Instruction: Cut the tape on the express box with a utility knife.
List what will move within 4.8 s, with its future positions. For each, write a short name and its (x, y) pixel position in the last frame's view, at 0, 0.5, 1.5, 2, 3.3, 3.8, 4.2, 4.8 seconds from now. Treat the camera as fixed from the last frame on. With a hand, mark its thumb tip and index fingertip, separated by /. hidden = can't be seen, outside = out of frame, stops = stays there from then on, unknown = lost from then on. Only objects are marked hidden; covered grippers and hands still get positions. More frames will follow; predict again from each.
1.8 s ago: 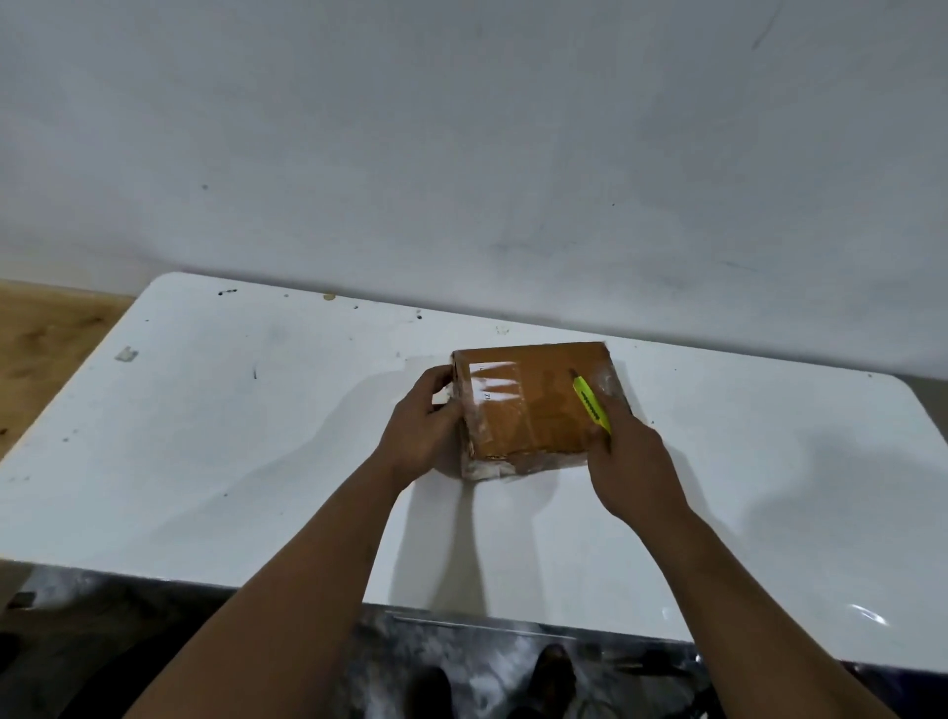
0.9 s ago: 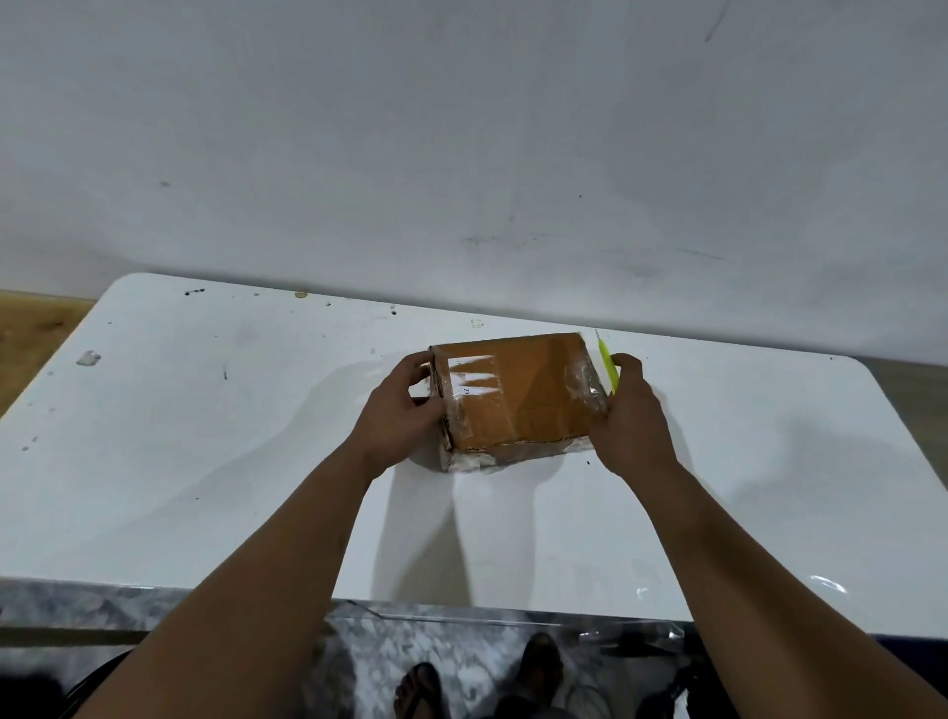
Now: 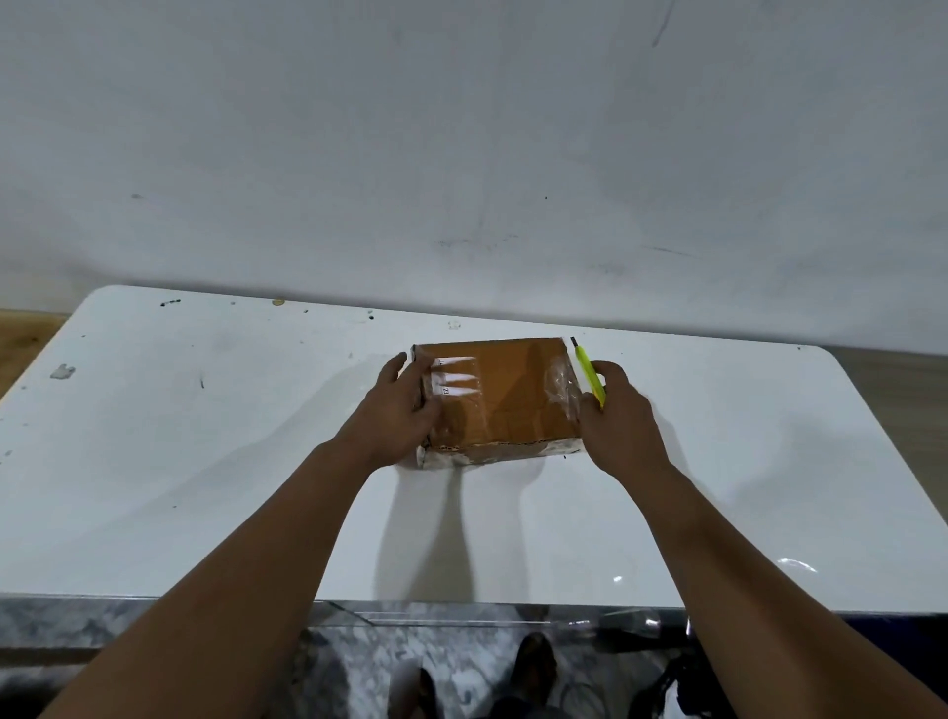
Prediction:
brown taped cardboard box: (496, 397) (501, 399) (503, 399) (497, 396) (437, 381) (436, 381) (437, 380) (446, 382)
yellow-green utility knife: (591, 377) (595, 387) (613, 404) (604, 413) (544, 485) (537, 485) (524, 501) (569, 434)
left hand: (436, 395)/(428, 351) (494, 445)/(435, 347) (492, 440)/(435, 347) (486, 422)/(484, 394) (477, 434)/(502, 416) (477, 438)/(504, 420) (479, 434)/(509, 417) (468, 452)/(498, 441)
right hand: (586, 391)/(588, 368) (592, 390)/(594, 410) (627, 423)/(609, 414) (592, 431)/(582, 413) (545, 506)/(533, 462) (540, 507)/(532, 458) (536, 524)/(522, 486) (564, 456)/(557, 434)

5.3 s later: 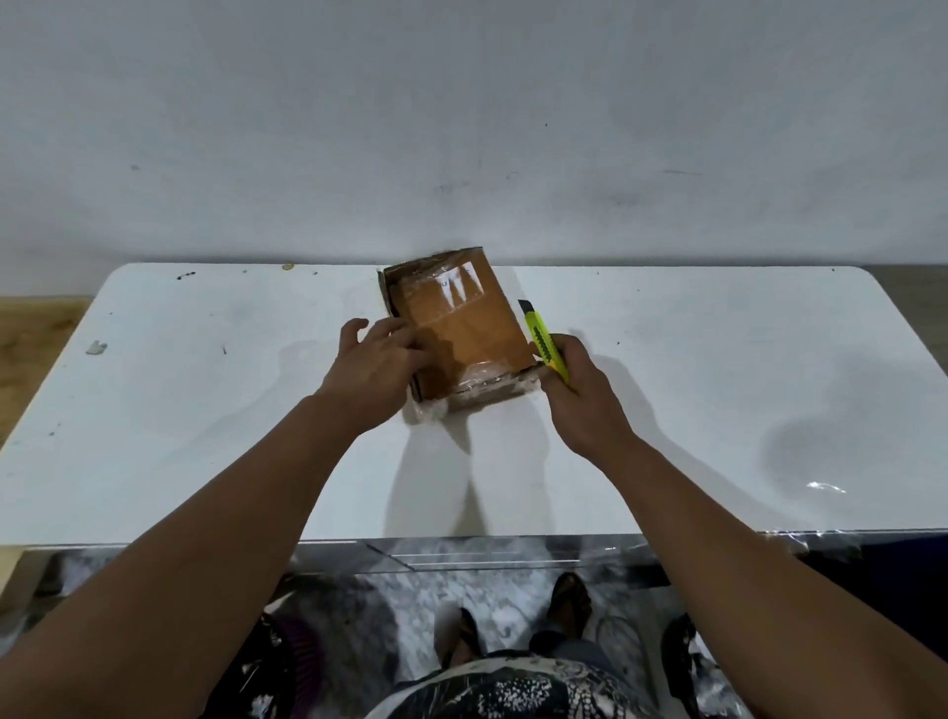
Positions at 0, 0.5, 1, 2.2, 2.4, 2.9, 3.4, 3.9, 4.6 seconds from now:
brown taped cardboard box: (461, 329) (431, 332) (429, 333) (430, 332) (433, 331) (427, 336) (408, 336) stops
yellow-green utility knife: (545, 344) (522, 384) (527, 428) (521, 439) (567, 419) (492, 348) (514, 354) (531, 381) (531, 366)
left hand: (388, 371)/(444, 358) (449, 395)/(475, 380) (434, 395)/(468, 385) (434, 397)/(473, 388) (405, 398)/(455, 390) (353, 390)/(403, 384) (443, 376)/(455, 345) (431, 377)/(452, 346) (424, 383)/(452, 355)
right hand: (547, 368)/(536, 348) (524, 405)/(515, 384) (534, 449)/(519, 421) (534, 457)/(516, 438) (568, 436)/(567, 432) (504, 370)/(495, 346) (509, 385)/(501, 380) (531, 400)/(522, 400) (539, 383)/(530, 390)

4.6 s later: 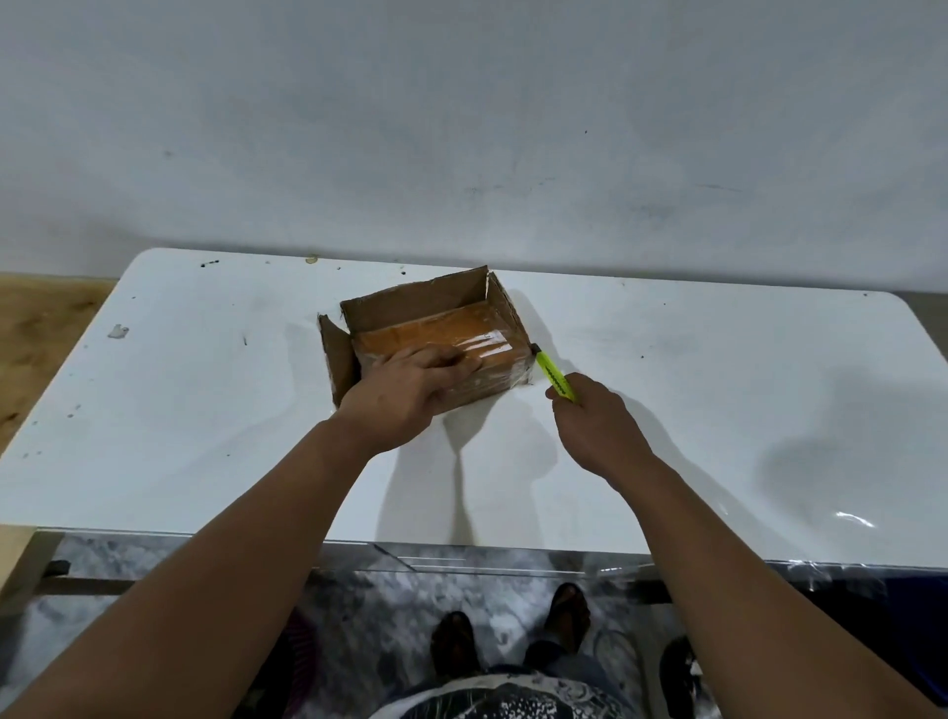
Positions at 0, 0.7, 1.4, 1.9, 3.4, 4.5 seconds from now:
yellow-green utility knife: (555, 377) (548, 392) (537, 410) (523, 413) (580, 357) (576, 380)
left hand: (445, 387)/(475, 360) (421, 379)/(461, 358) (424, 374)/(459, 352) (421, 382)/(460, 362) (417, 383)/(449, 359) (446, 386)/(446, 362)
right hand: (564, 394)/(553, 401) (554, 415)/(549, 404) (533, 433)/(531, 409) (526, 443)/(527, 422) (577, 360)/(567, 356) (574, 384)/(585, 348)

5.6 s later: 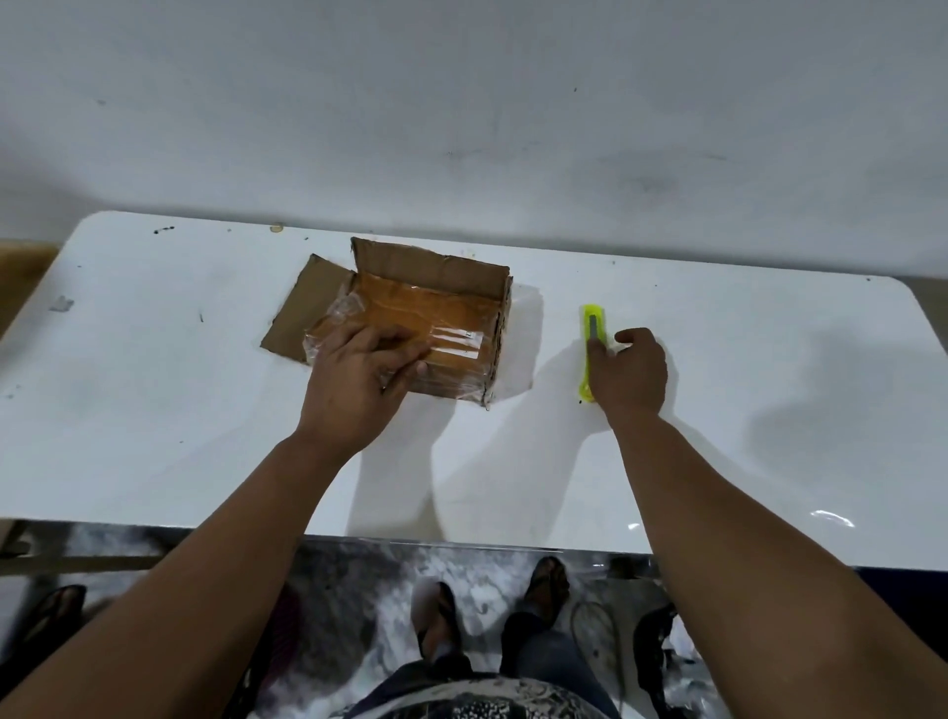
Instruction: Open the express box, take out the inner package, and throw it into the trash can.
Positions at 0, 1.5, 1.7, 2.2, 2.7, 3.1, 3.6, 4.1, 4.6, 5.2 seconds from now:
brown taped cardboard box: (410, 322) (415, 368) (425, 368) (446, 363) (434, 361) (436, 362) (424, 357) (440, 380) (443, 345) (441, 355)
left hand: (417, 360)/(420, 341) (370, 338)/(394, 312) (387, 328)/(409, 306) (407, 305)/(411, 270) (385, 373)/(362, 304) (341, 364)/(344, 305) (339, 350)/(334, 304) (352, 392)/(343, 312) (334, 375)/(342, 302) (333, 375)/(333, 305)
right hand: (598, 339)/(617, 339) (500, 348)/(520, 333) (507, 388)/(545, 335) (481, 396)/(513, 401) (477, 390)/(477, 351) (465, 393)/(470, 359) (494, 396)/(482, 325) (500, 307)/(522, 276) (404, 408)/(420, 360) (405, 441)/(404, 395)

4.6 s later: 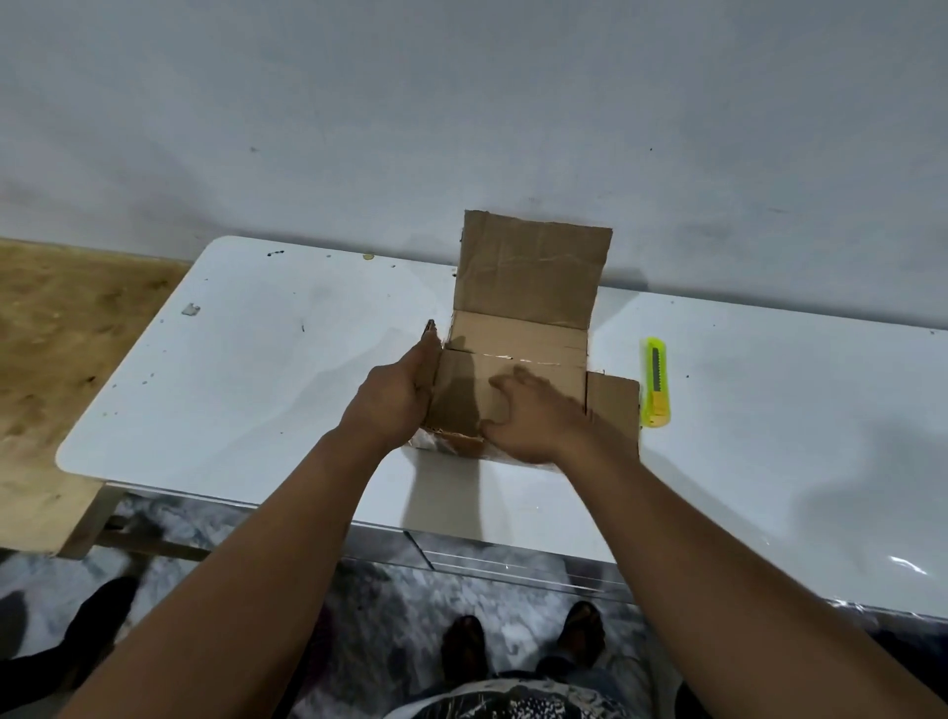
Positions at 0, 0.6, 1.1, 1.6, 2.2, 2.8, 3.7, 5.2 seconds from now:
brown taped cardboard box: (518, 363) (516, 372) (518, 372) (525, 369) (508, 385) (506, 386) (510, 398) (502, 413)
left hand: (420, 383)/(433, 319) (418, 383)/(424, 321) (415, 384)/(414, 333) (396, 416)/(410, 373) (411, 407)/(426, 384) (463, 430)/(445, 370) (468, 437)/(447, 375) (446, 414)/(448, 352)
right hand: (481, 416)/(493, 377) (481, 447)/(479, 407) (465, 460)/(473, 412) (465, 494)/(462, 429) (454, 521)/(465, 437) (530, 365)/(534, 335) (565, 323)/(582, 305) (553, 432)/(558, 427)

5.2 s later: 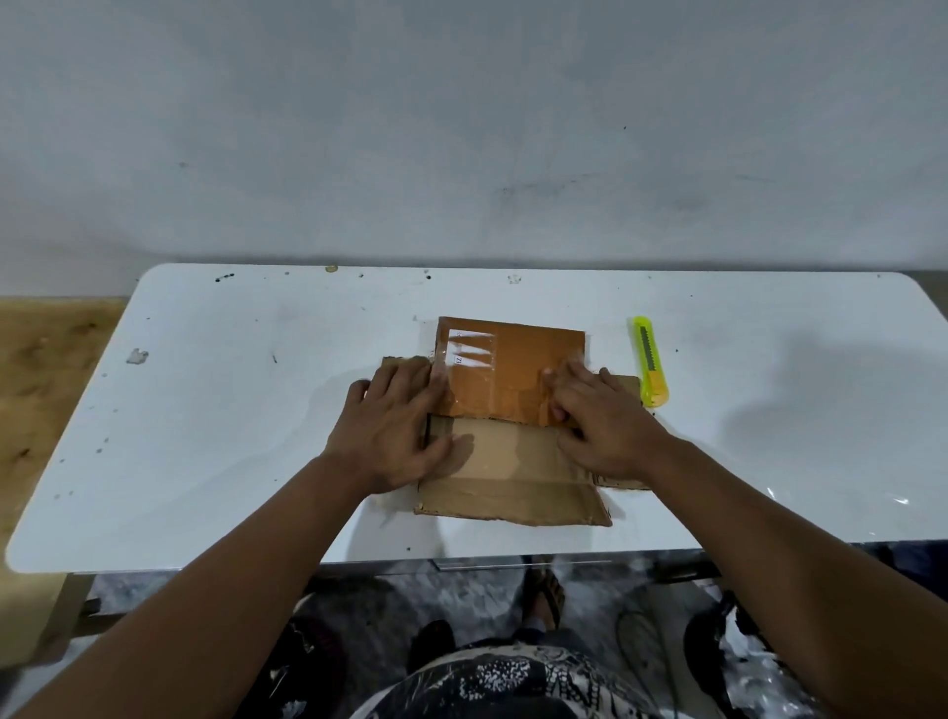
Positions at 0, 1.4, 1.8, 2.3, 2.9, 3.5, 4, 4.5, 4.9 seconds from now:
brown taped cardboard box: (511, 420) (503, 408) (506, 402) (506, 401) (505, 399) (498, 401) (498, 400) (500, 400) (508, 401)
left hand: (457, 432)/(444, 364) (456, 409)/(462, 375) (462, 428)/(466, 382) (537, 467)/(533, 409) (537, 464)/(534, 406) (536, 467)/(531, 406) (428, 399)/(410, 366) (439, 412)/(404, 390) (437, 405)/(443, 407)
right hand: (564, 430)/(567, 423) (548, 456)/(570, 422) (548, 455)/(540, 435) (551, 451)/(539, 428) (637, 449)/(662, 413) (552, 449)/(545, 434) (544, 447)/(547, 438) (545, 442)/(550, 440) (548, 451)/(570, 420)

